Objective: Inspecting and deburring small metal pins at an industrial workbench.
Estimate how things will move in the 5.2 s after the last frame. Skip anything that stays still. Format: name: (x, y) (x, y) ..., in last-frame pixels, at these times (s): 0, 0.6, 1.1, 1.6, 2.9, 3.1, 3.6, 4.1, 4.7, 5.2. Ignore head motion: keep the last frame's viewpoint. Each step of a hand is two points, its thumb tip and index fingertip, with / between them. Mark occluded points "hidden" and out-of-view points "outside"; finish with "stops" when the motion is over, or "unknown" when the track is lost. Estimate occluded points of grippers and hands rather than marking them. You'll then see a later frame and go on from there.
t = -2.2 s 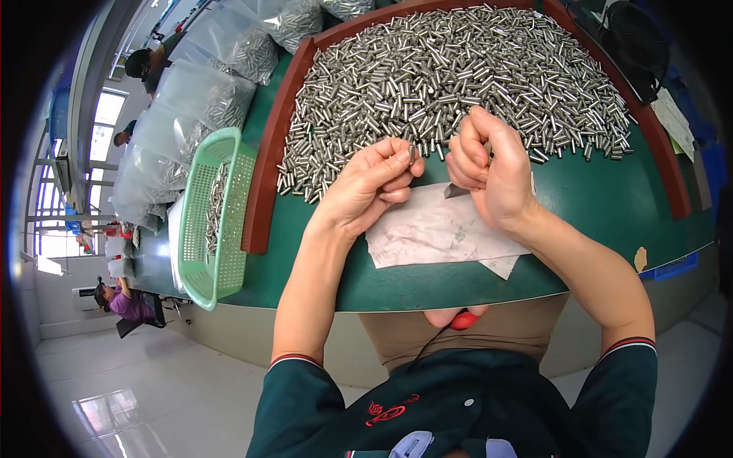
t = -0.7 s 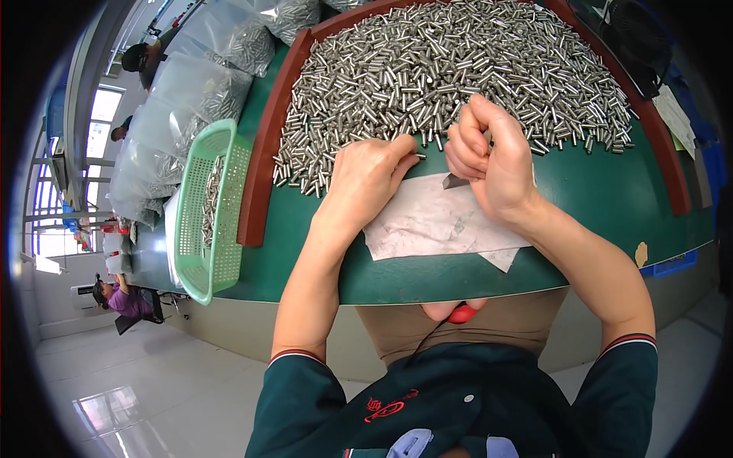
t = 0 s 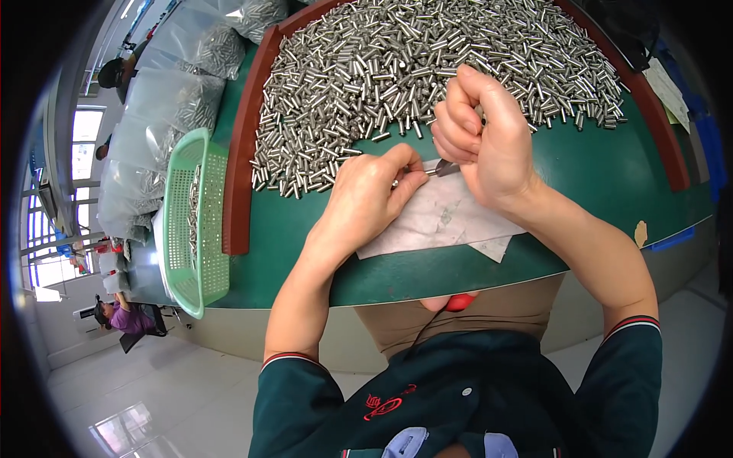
small steel pin: (429, 173) (429, 173) (421, 169) (388, 133) hidden hidden hidden hidden hidden hidden
small steel pin: hidden hidden hidden hidden hidden hidden (420, 158) (430, 172) (431, 173) (411, 145)
left hand: (417, 178)/(406, 174) (422, 176)/(411, 173) (412, 175)/(402, 171) (383, 135)/(378, 146) (230, 127)/(218, 126) (346, 129)/(340, 123) (407, 165)/(399, 160) (421, 178)/(411, 176) (419, 179)/(413, 176) (404, 148)/(405, 146)
right hand: (462, 69)/(477, 125) (454, 96)/(467, 153) (457, 68)/(475, 113) (454, 85)/(478, 139) (467, 71)/(489, 125) (467, 71)/(488, 124) (469, 76)/(486, 129) (473, 77)/(487, 134) (467, 88)/(478, 147) (463, 82)/(479, 134)

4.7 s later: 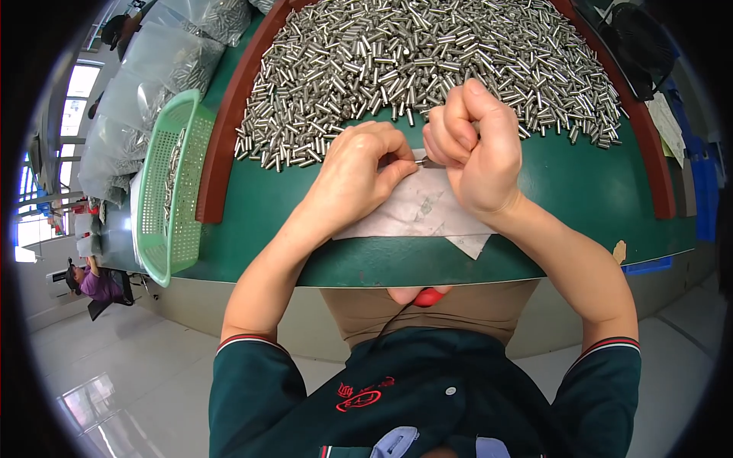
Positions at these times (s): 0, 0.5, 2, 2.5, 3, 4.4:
small steel pin: (418, 163) (402, 132) (400, 135) (412, 166) (413, 166) (355, 108)
left hand: (404, 167)/(399, 163) (395, 133)/(396, 132) (393, 140)/(389, 139) (401, 171)/(391, 164) (401, 172)/(392, 167) (339, 97)/(357, 99)

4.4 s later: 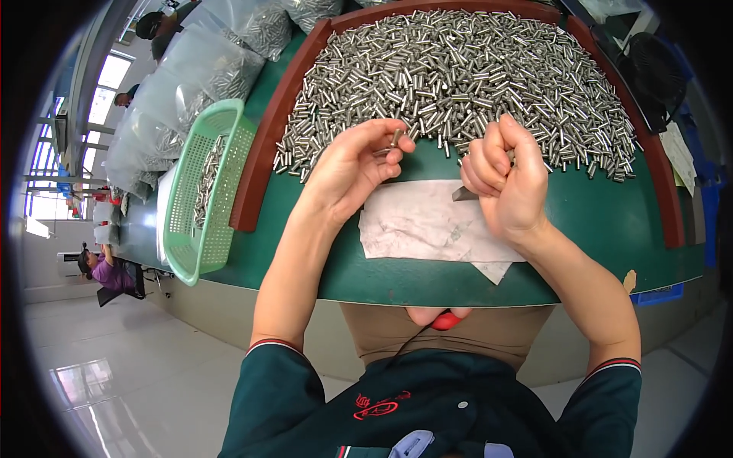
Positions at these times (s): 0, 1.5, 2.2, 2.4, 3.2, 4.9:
small steel pin: hidden (421, 159) (440, 198) hidden hidden hidden
left hand: (383, 125)/(399, 129) (418, 166)/(413, 168) (429, 205)/(421, 200) (436, 198)/(430, 196) (374, 120)/(375, 144) (416, 150)/(429, 156)

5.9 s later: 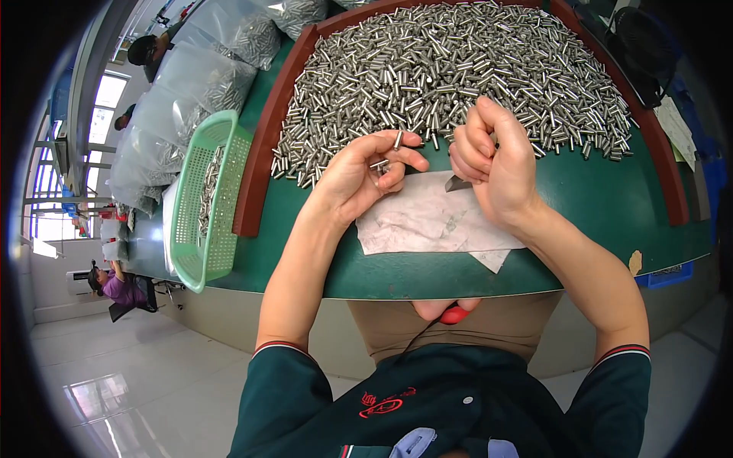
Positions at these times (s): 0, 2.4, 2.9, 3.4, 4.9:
small steel pin: hidden (408, 135) (414, 144) (416, 137) (437, 189)
left hand: (388, 138)/(408, 143) (400, 131)/(403, 133) (403, 148)/(415, 138) (408, 147)/(419, 149) (426, 195)/(415, 193)

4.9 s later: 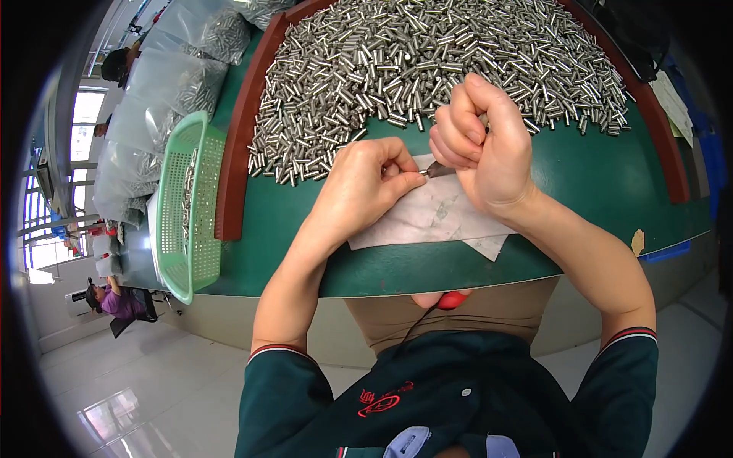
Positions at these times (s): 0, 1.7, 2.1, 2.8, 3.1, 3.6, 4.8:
small steel pin: hidden hidden (392, 124) (401, 134) (397, 133) (368, 123) hidden
left hand: (413, 180)/(400, 179) (399, 123)/(376, 136) (388, 129)/(375, 131) (394, 135)/(400, 132) (392, 127)/(403, 133) (354, 109)/(368, 114) (397, 136)/(405, 139)

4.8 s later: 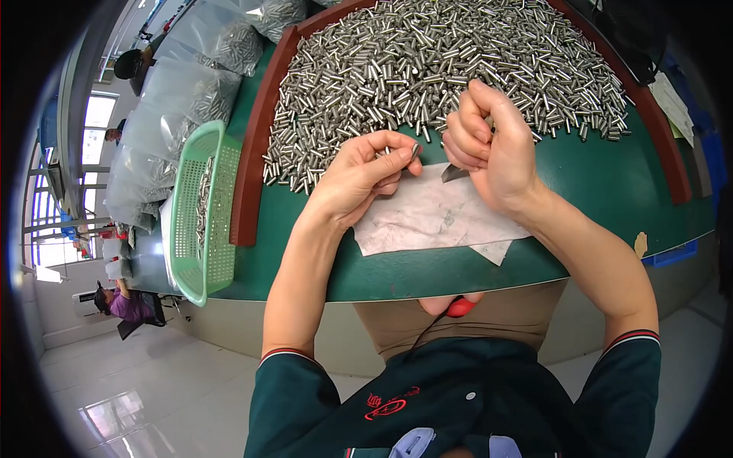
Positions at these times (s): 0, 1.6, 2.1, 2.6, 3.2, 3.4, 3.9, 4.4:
small steel pin: (416, 151) (433, 180) (431, 180) (432, 180) (433, 177) (422, 158) hidden hidden
left hand: (406, 148)/(414, 150) (422, 188)/(410, 185) (421, 187)/(409, 186) (422, 188)/(410, 186) (422, 185)/(412, 184) (420, 163)/(411, 165) (393, 123)/(398, 142) (419, 138)/(419, 132)

